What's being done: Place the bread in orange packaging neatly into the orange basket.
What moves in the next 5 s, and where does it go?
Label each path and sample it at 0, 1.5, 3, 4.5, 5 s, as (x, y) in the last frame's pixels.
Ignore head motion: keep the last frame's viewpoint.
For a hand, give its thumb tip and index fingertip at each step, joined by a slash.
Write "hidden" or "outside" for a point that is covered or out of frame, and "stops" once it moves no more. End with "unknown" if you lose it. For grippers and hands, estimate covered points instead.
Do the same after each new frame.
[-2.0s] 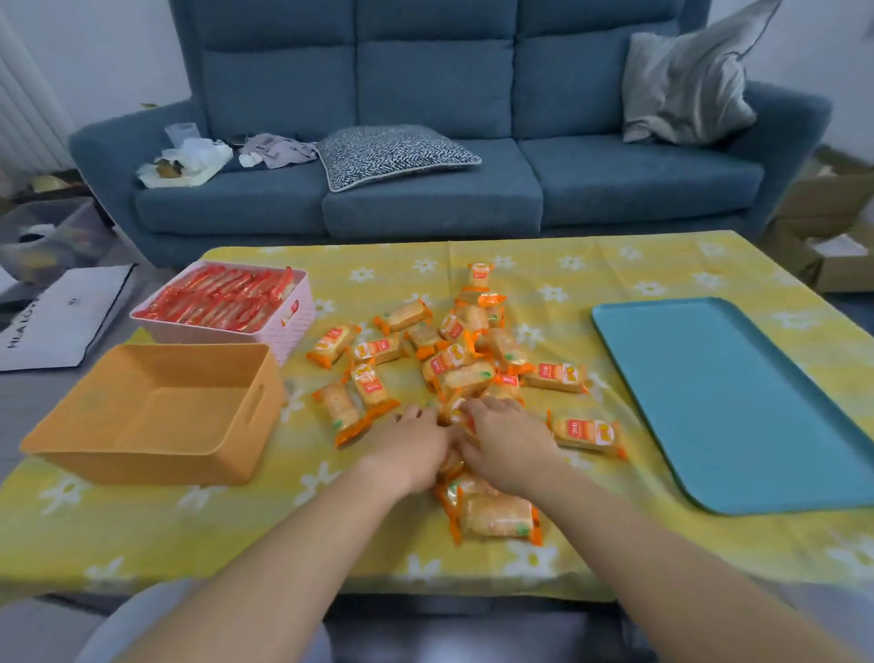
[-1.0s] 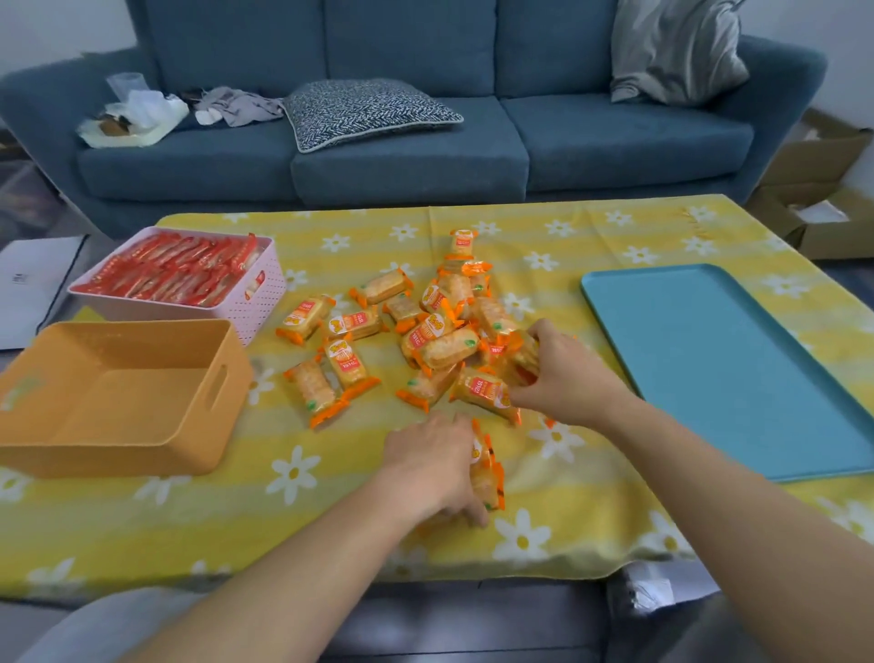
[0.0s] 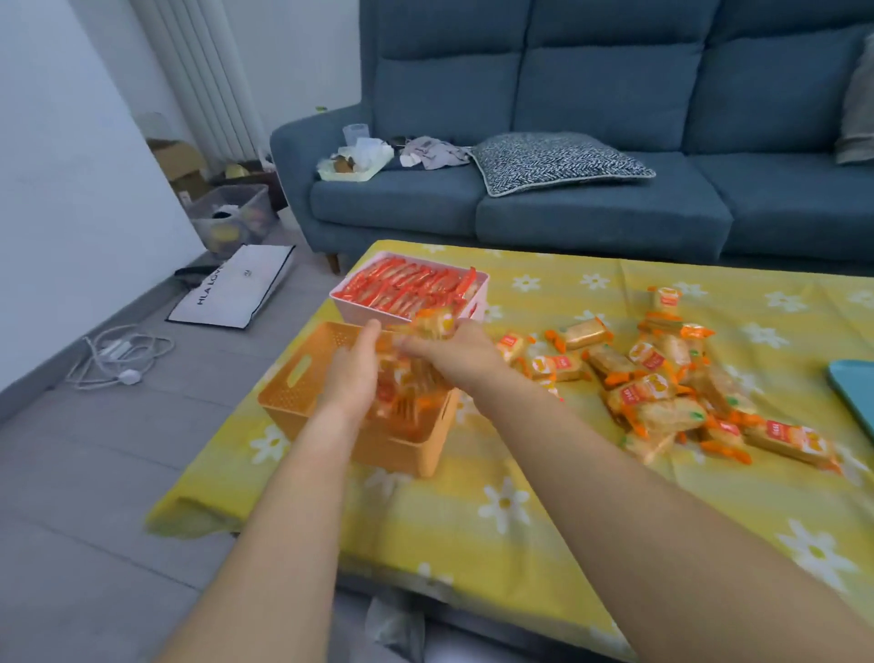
orange bread packet: hidden (407, 494) (407, 494) (445, 449) (412, 415)
left hand: (386, 314)/(384, 344) (359, 423)/(357, 375) (353, 432)/(367, 383) (372, 424)/(379, 403) (372, 425)/(379, 402)
right hand: (395, 339)/(420, 343) (377, 392)/(375, 370) (398, 456)/(384, 441) (431, 442)/(445, 435) (417, 426)/(419, 398)

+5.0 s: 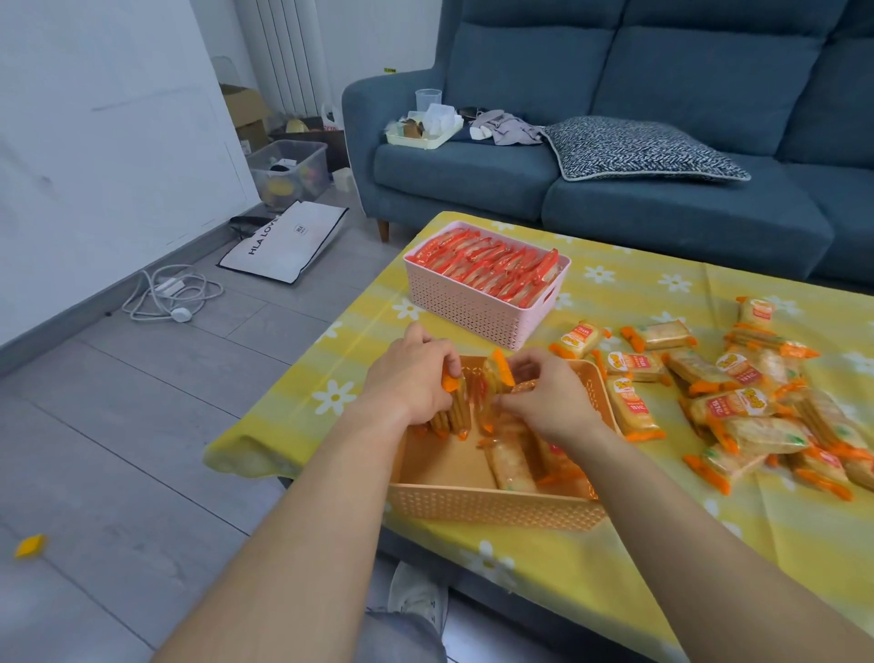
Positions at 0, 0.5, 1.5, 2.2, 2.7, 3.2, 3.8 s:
large bunch of orange bread packets: hidden hidden hidden hidden (743, 432) (743, 432) (722, 438)
orange bread packet: (509, 463) (509, 463) (527, 425) (501, 413) hidden hidden hidden
left hand: (446, 395)/(457, 373) (496, 383)/(488, 374) (494, 390)/(489, 380) (493, 392)/(509, 379) (492, 392)/(507, 366) (713, 435)/(720, 411) (705, 424)/(663, 410)
right hand: (494, 403)/(499, 375) (503, 391)/(490, 371) (500, 423)/(528, 402) (554, 426)/(547, 416) (517, 415)/(520, 371) (760, 431)/(733, 415) (763, 468)/(741, 426)

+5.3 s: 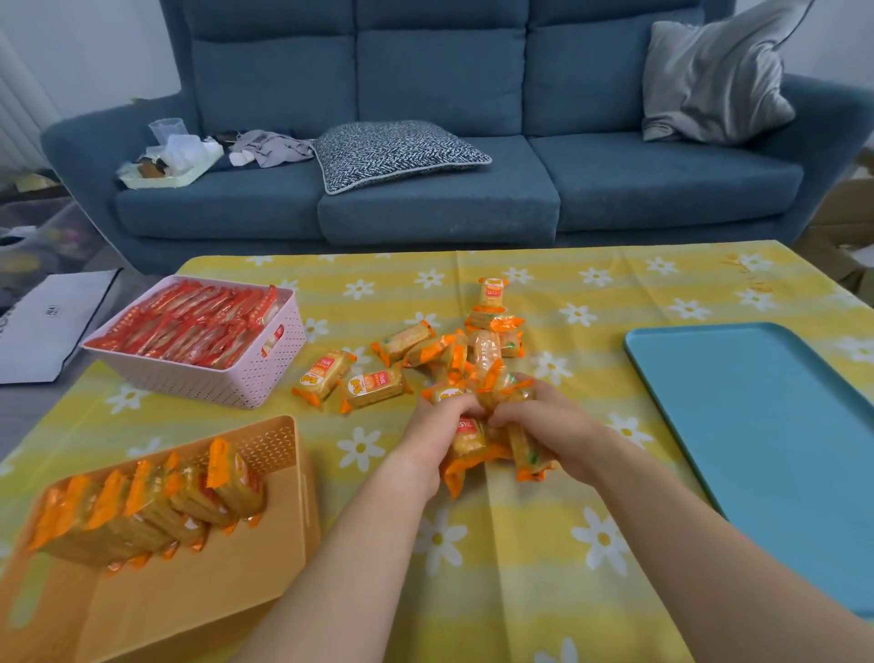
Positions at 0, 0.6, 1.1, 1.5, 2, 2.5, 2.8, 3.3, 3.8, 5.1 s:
large bunch of orange bread packets: (489, 427) (447, 410) (143, 495) (146, 578) (146, 578) hidden hidden hidden hidden hidden
left hand: (486, 414)/(488, 399) (449, 420)/(410, 358) (139, 532)/(106, 442) (59, 489)/(56, 509) (106, 491)/(63, 447) (53, 566)/(33, 519) (82, 587)/(47, 510) (93, 564)/(65, 572) (87, 557)/(42, 549) (102, 571)/(82, 561)
right hand: (487, 426)/(485, 395) (452, 438)/(450, 381) (139, 550)/(133, 474) (169, 494)/(225, 414) (131, 490)/(113, 457) (108, 553)/(115, 513) (81, 561)/(104, 547) (135, 568)/(123, 567) (128, 601)/(131, 568) (210, 596)/(192, 578)

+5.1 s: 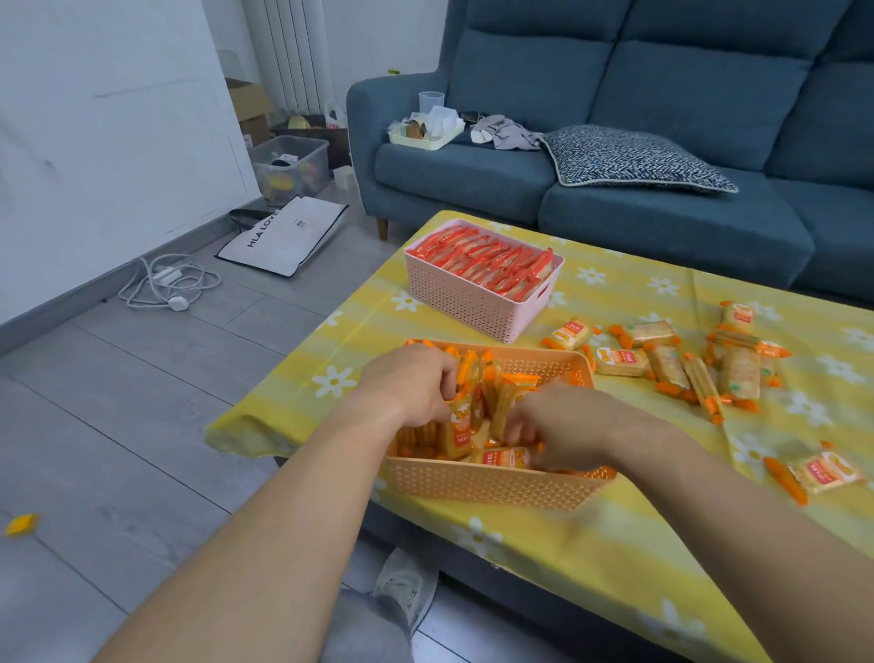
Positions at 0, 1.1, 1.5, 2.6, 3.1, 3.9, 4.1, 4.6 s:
orange bread packet: hidden hidden hidden hidden (516, 403) (519, 386) (521, 366) (516, 385)
left hand: (447, 411)/(445, 397) (462, 412)/(449, 378) (478, 413)/(466, 388) (478, 413)/(466, 376) (492, 431)/(500, 387) (485, 417)/(498, 392) (486, 417)/(499, 391) (510, 382)/(522, 348)
right hand: (527, 461)/(505, 443) (483, 402)/(459, 373) (538, 376)/(516, 360) (493, 386)/(523, 392) (529, 390)/(505, 399) (534, 366)/(521, 359) (543, 346)/(534, 348) (544, 367)/(531, 364)

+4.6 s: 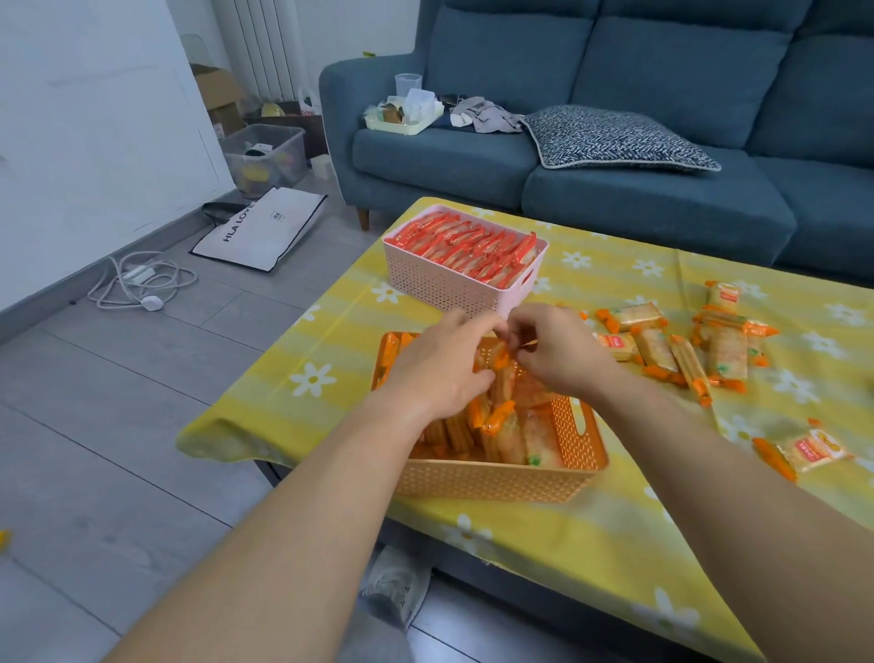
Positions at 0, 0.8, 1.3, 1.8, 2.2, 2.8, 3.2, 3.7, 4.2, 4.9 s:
orange bread packet: (507, 436) (507, 436) (507, 436) (510, 414) (522, 378) hidden hidden hidden hidden hidden
orange bread packet: (539, 437) (539, 437) (539, 437) (539, 437) (539, 437) (539, 437) (539, 434) (539, 430) (538, 426) (530, 344)
left hand: (495, 373)/(506, 338) (506, 363)/(501, 354) (528, 393)/(506, 378) (520, 379)/(507, 365) (496, 362)/(506, 354) (471, 408)/(484, 369) (481, 405)/(506, 396) (484, 406)/(507, 395) (481, 404)/(503, 397) (489, 366)/(497, 355)
right hand: (529, 357)/(516, 354) (554, 358)/(536, 353) (567, 367)/(540, 365) (523, 414)/(506, 374) (504, 403)/(530, 378) (495, 391)/(516, 422) (551, 414)/(539, 403) (524, 423)/(539, 392) (532, 451)/(544, 425) (527, 331)/(554, 318)

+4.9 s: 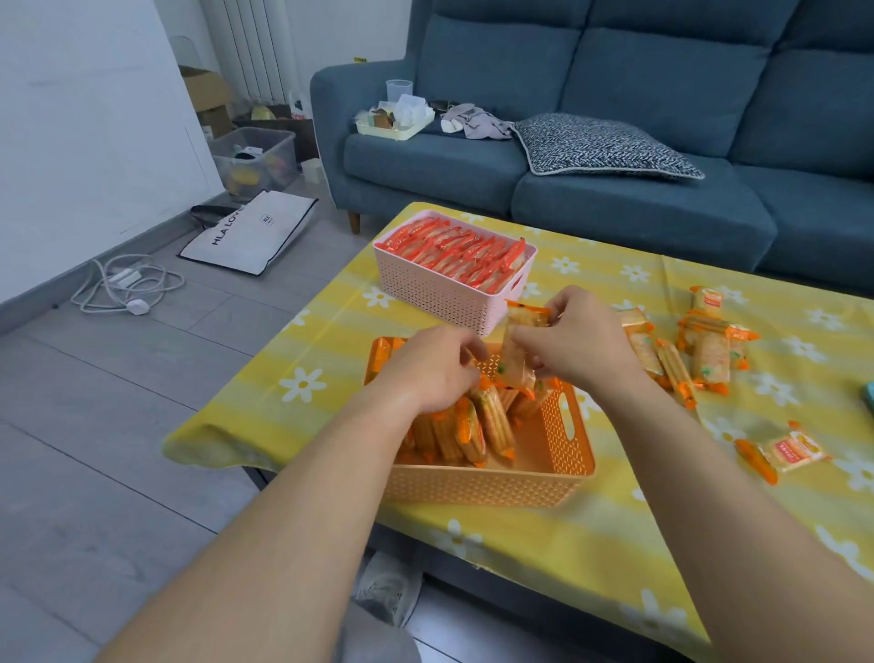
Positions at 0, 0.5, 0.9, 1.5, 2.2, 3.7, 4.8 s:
stack of orange bread packets: (690, 358) (690, 358) (690, 358) (690, 358) (690, 358) (689, 342) (758, 396)
orange bread packet: (519, 349) (520, 340) (498, 372) (521, 384) hidden hidden hidden
left hand: (478, 370)/(486, 360) (506, 423)/(481, 368) (506, 428)/(498, 349) (506, 415)/(502, 360) (502, 398)/(493, 416) (673, 364)/(629, 328) (768, 408)/(709, 383)
right hand: (516, 336)/(542, 323) (511, 334)/(523, 321) (479, 386)/(505, 352) (541, 350)/(524, 345) (510, 412)/(524, 421) (695, 326)/(726, 322) (759, 408)/(765, 400)

